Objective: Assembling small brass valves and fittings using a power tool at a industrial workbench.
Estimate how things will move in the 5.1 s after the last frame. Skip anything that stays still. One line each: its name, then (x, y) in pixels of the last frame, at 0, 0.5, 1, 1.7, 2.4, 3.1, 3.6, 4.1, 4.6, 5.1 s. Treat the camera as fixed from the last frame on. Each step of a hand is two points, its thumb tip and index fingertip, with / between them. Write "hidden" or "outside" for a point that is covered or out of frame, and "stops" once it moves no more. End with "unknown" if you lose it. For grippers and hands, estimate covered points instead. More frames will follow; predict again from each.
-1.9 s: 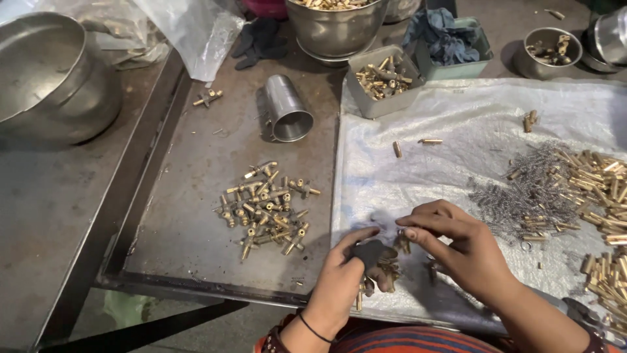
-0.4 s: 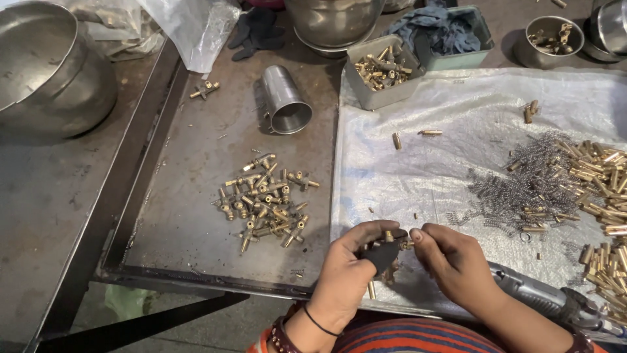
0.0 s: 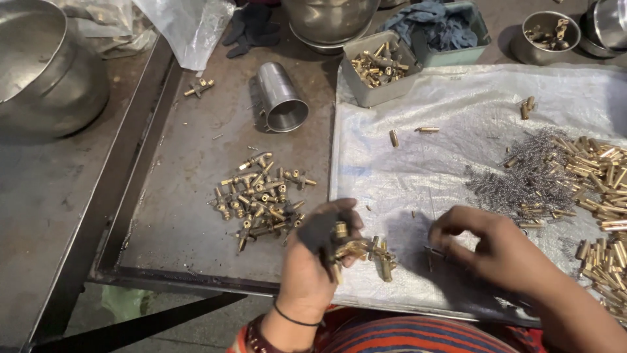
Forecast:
handful of assembled brass valves: (343, 250) (353, 259) (357, 264) (374, 242) (365, 240) (376, 254) (378, 269) (363, 260) (345, 244) (367, 263)
brass valve with stem: (380, 250) (380, 250) (401, 246) (430, 196) (402, 231) (410, 232) (411, 233) (389, 234) hidden hidden
brass valve with stem: (387, 268) (387, 268) (387, 268) (387, 268) hidden hidden hidden hidden (388, 238) (401, 222)
left hand: (332, 220)/(356, 205) (351, 223)/(366, 223) (360, 232)/(370, 229) (390, 241)/(400, 220) (390, 240)/(395, 223) (393, 243)/(400, 231) (389, 242)/(402, 225) (371, 232)/(381, 211) (328, 211)/(352, 207) (383, 242)/(380, 216)
right hand: (443, 240)/(440, 234) (404, 270)/(375, 253) (405, 278)/(394, 245) (437, 222)/(434, 195) (422, 224)/(416, 237) (421, 225)/(420, 244) (425, 229)/(426, 234) (423, 225)/(420, 248) (406, 253)/(397, 227) (424, 228)/(419, 217)

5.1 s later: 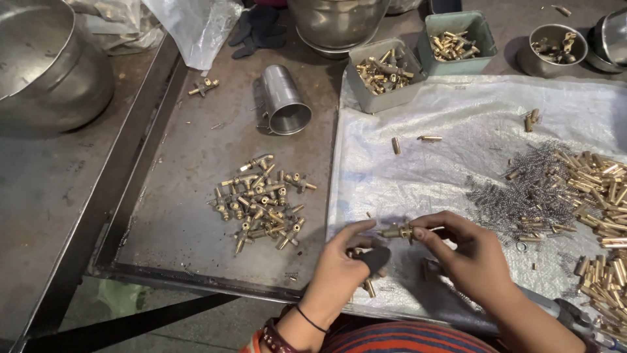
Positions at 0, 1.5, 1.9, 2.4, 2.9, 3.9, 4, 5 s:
handful of assembled brass valves: (364, 273) (376, 285) (383, 279) (368, 267) (308, 223) (61, 200) (47, 198) hidden
brass valve with stem: (400, 232) (407, 246) (400, 243) (386, 234) hidden hidden hidden hidden
left hand: (380, 252)/(379, 226) (384, 245)/(404, 251) (392, 255)/(400, 241) (362, 246)/(377, 228) (280, 203)/(305, 196) (70, 172)/(64, 169) (87, 169)/(77, 164) unknown
right hand: (422, 239)/(417, 228) (421, 248)/(423, 249) (424, 234)/(424, 259) (424, 233)/(417, 258) (409, 251)/(410, 266) (407, 260)/(407, 269) (407, 259)/(407, 268) unknown

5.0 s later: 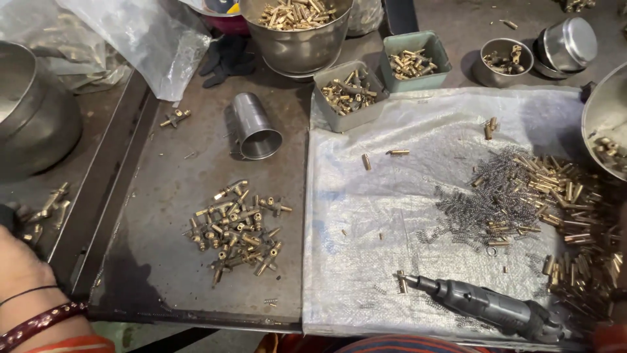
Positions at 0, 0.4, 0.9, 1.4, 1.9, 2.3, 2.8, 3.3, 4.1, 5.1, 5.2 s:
large steel pot: hidden hidden hidden (578, 138) (594, 164) stops
brass valve body: hidden hidden hidden (470, 174) (475, 169) (377, 229) (378, 224) (396, 246) (390, 246) (400, 256) (399, 258)

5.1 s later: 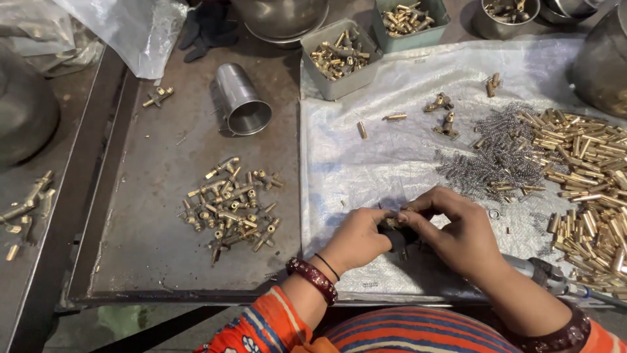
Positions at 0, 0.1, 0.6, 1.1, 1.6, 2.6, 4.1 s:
brass valve body: (392, 224) (391, 226) (382, 229) (376, 222) (374, 222) (377, 231) hidden
brass valve body: (446, 125) (446, 125) (446, 125) (446, 125) (446, 125) (446, 125) (329, 173)
left hand: (395, 240)/(403, 227) (394, 241)/(405, 229) (390, 210)/(394, 234) (374, 203)/(386, 228) (375, 193)/(385, 227) (370, 203)/(383, 220) (335, 192)/(338, 175)
right hand: (408, 219)/(408, 213) (408, 217)/(409, 213) (439, 205)/(437, 188) (509, 198)/(497, 181) (496, 192)/(489, 181) (387, 225)/(386, 213) (404, 258)/(388, 244)

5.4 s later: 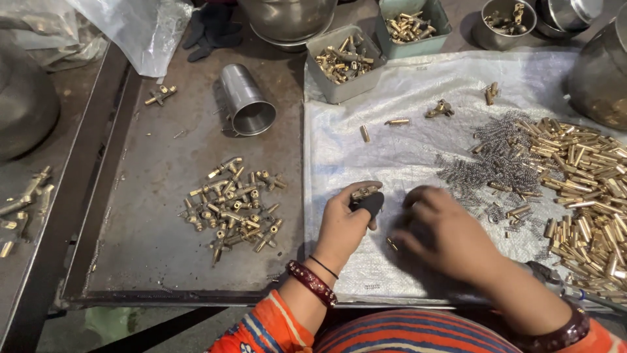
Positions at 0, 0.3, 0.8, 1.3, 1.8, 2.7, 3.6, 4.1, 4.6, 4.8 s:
brass valve body: (361, 194) (364, 200) (395, 225) (376, 218) (368, 222) (369, 228) (370, 225) (372, 233) (375, 230) (369, 221)
small brass spindle: (392, 243) (404, 207) (401, 215) hidden hidden hidden hidden hidden hidden hidden
left hand: (378, 206)/(385, 190) (379, 210)/(387, 201) (392, 241)/(406, 225) (378, 202)/(387, 216) (368, 193)/(379, 212) (361, 205)/(373, 213) (366, 198)/(381, 215) (383, 200)/(388, 221) (381, 199)/(388, 227) (369, 188)/(383, 224)
right hand: (403, 225)/(410, 206) (400, 229)/(403, 215) (412, 210)/(405, 208) (411, 209)/(404, 196) (392, 217)/(391, 207) (382, 223)/(380, 210) (407, 206)/(406, 188) (542, 205)/(537, 193) (505, 207)/(507, 198) (509, 209)/(509, 200)

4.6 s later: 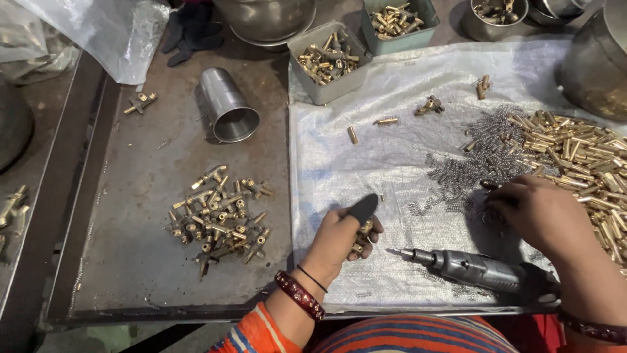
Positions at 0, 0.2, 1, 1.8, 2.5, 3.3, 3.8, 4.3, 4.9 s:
brass valve body: (429, 106) (429, 106) (429, 106) (429, 106) (366, 195) (343, 203) (374, 225) (370, 218) (370, 219)
left hand: (369, 203)/(376, 230) (355, 192)/(370, 228) (361, 196)/(374, 228) (360, 206)/(369, 227) (368, 219)/(364, 194) (357, 211)/(363, 196) (380, 238)/(389, 218) (375, 230)/(391, 219) (382, 230)/(391, 222)
right hand: (496, 205)/(498, 195) (500, 206)/(500, 197) (386, 226)/(379, 215) (392, 182)/(394, 170) (385, 186)/(383, 168) (380, 282)/(361, 263) (391, 228)/(389, 218) (497, 190)/(501, 174) (493, 193)/(496, 176)

